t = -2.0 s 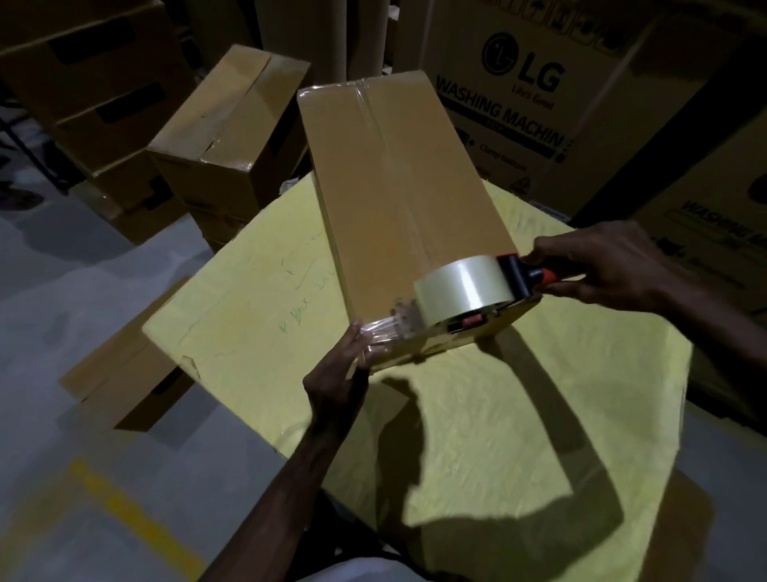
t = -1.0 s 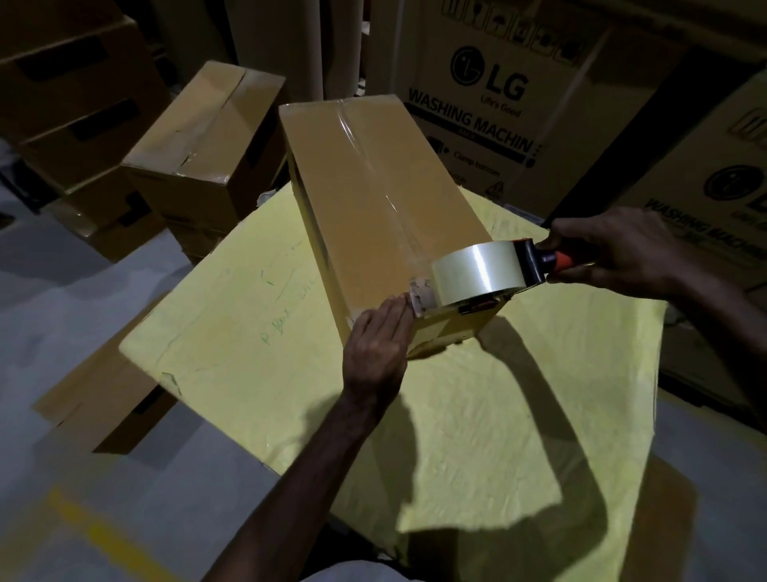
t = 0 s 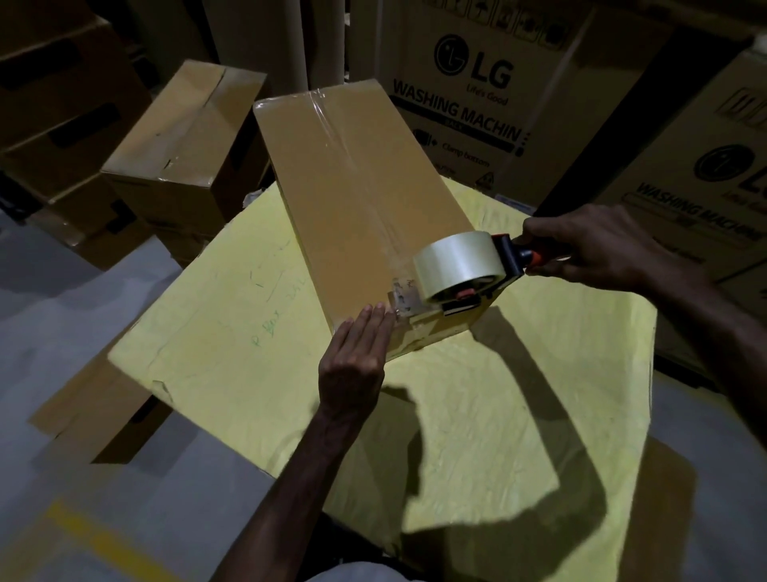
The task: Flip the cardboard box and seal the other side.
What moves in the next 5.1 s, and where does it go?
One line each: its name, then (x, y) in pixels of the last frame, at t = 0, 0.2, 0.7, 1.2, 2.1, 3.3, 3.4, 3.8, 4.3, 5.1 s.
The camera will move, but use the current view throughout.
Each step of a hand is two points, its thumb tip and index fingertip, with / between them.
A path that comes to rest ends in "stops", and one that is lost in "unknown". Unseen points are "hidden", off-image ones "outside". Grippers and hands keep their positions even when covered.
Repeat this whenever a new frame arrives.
red tape dispenser with clear tape: (472, 276) (509, 257) (486, 274) (510, 275) (507, 297) (494, 300) (495, 303) (538, 336) (520, 308) (562, 344)
brown cardboard box: (364, 214) (364, 213) (356, 207) (355, 211) (356, 208) (356, 202) (355, 202) (350, 204) (357, 210) (357, 214)
left hand: (371, 329)/(384, 308) (364, 334)/(376, 309) (309, 317)/(308, 282) (402, 317)/(419, 292) (448, 332)/(420, 283) (426, 321)/(419, 280) (427, 324)/(420, 281) (422, 326)/(418, 281) (451, 323)/(425, 281) (437, 341)/(438, 305)
right hand: (538, 272)/(532, 251) (579, 262)/(566, 237) (538, 299)/(541, 268) (541, 304)/(546, 275) (531, 313)/(530, 304) (533, 324)/(535, 305) (534, 315)/(535, 303) (595, 358)/(592, 342) (499, 343)/(510, 358) (473, 310)/(482, 297)

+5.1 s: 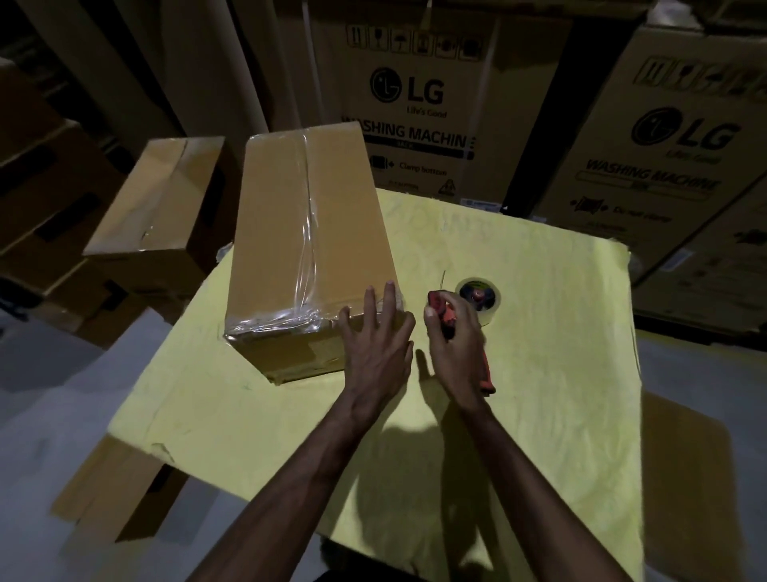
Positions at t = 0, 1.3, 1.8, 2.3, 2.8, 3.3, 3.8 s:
red tape dispenser with clear tape: (470, 314) (359, 366) stops
brown cardboard box: (309, 242) (292, 248) (290, 239) (298, 248) stops
left hand: (409, 345)/(402, 311) (292, 329)/(294, 323) (318, 337)/(312, 328) (272, 328)/(270, 314) (227, 360)/(248, 317) (231, 348)/(249, 319) (254, 344)/(236, 312)
right hand: (430, 308)/(438, 294) (327, 318)/(329, 312) (328, 334)/(331, 324) (357, 316)/(354, 297) (405, 332)/(365, 299) (388, 326)/(369, 280) (378, 325)/(375, 281)

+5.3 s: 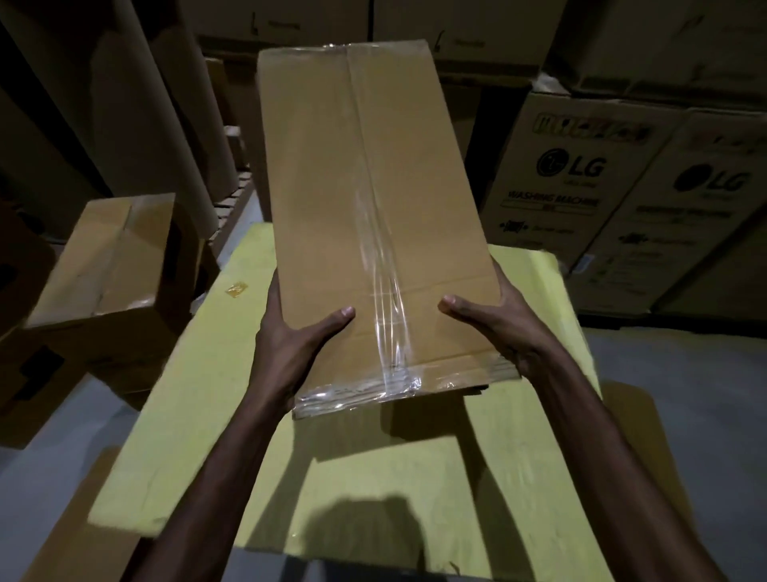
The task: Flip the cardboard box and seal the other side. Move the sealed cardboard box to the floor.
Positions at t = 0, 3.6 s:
left hand: (352, 308)/(300, 262) (422, 469)/(395, 450)
right hand: (445, 305)/(463, 256) (410, 469)/(414, 443)

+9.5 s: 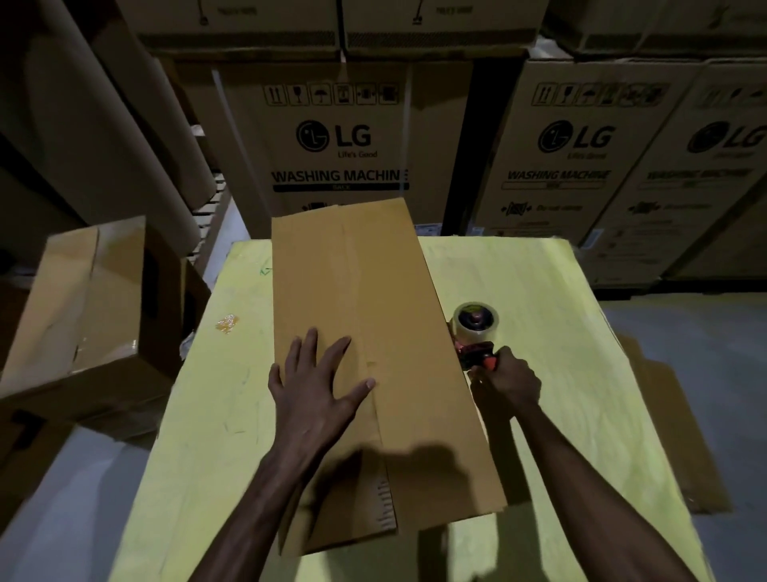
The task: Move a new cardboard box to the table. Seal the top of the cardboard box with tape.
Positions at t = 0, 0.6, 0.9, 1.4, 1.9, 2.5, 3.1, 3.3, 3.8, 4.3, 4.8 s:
red tape dispenser with clear tape: (476, 341) (538, 312) (472, 298) (399, 306) (392, 298) (378, 280) (371, 258) (368, 211) (369, 173) (355, 180) (355, 186)
left hand: (372, 376)/(345, 335) (361, 339)/(362, 338) (373, 273)/(390, 325) (320, 315)/(329, 347) (305, 347)/(317, 360) (314, 312)/(314, 329) (322, 267)/(324, 271) (331, 231)/(333, 234) (347, 194)/(340, 202) (339, 200)/(333, 203) (340, 203)/(337, 198)
right hand: (473, 370)/(499, 369) (525, 341)/(540, 362) (453, 342)/(481, 354) (387, 362)/(422, 350) (383, 358)/(420, 340) (364, 330)/(407, 309) (354, 307)/(379, 303) (352, 254)/(370, 255) (356, 210)/(375, 207) (343, 216)/(363, 211) (342, 223)/(362, 215)

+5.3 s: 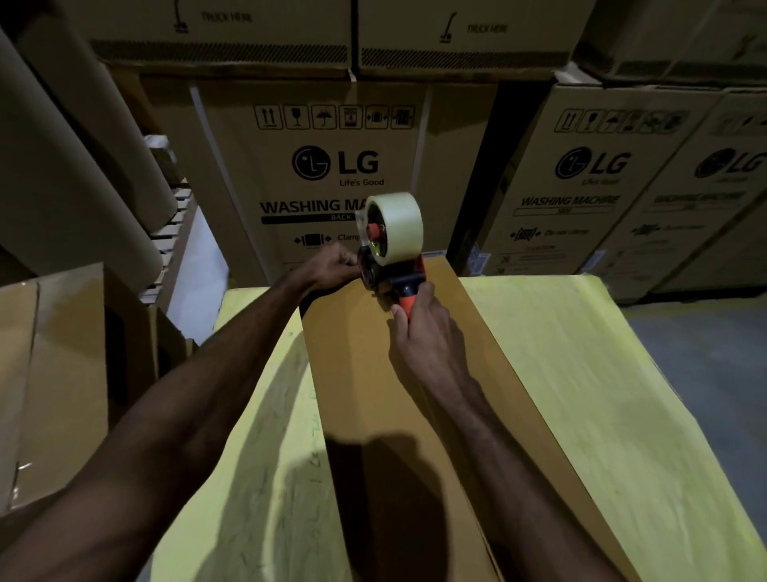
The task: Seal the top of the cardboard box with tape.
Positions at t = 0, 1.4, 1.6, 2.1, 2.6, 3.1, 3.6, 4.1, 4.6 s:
red tape dispenser with clear tape: (394, 250) (423, 349) (429, 352) (441, 424) (441, 434) (469, 521) (466, 573) outside outside
left hand: (369, 273)/(354, 286) (390, 318)/(401, 311) (400, 319)/(411, 301) (410, 331)/(421, 291) (418, 390)/(428, 347) (428, 392)/(435, 333) (412, 457)/(447, 425) (409, 563)/(446, 443) (413, 570)/(452, 463)
right hand: (397, 304)/(416, 287) (439, 399)/(457, 373) (449, 404)/(465, 376) (453, 501)/(475, 464) (461, 509)/(487, 471) outside/(511, 574) outside outside outside

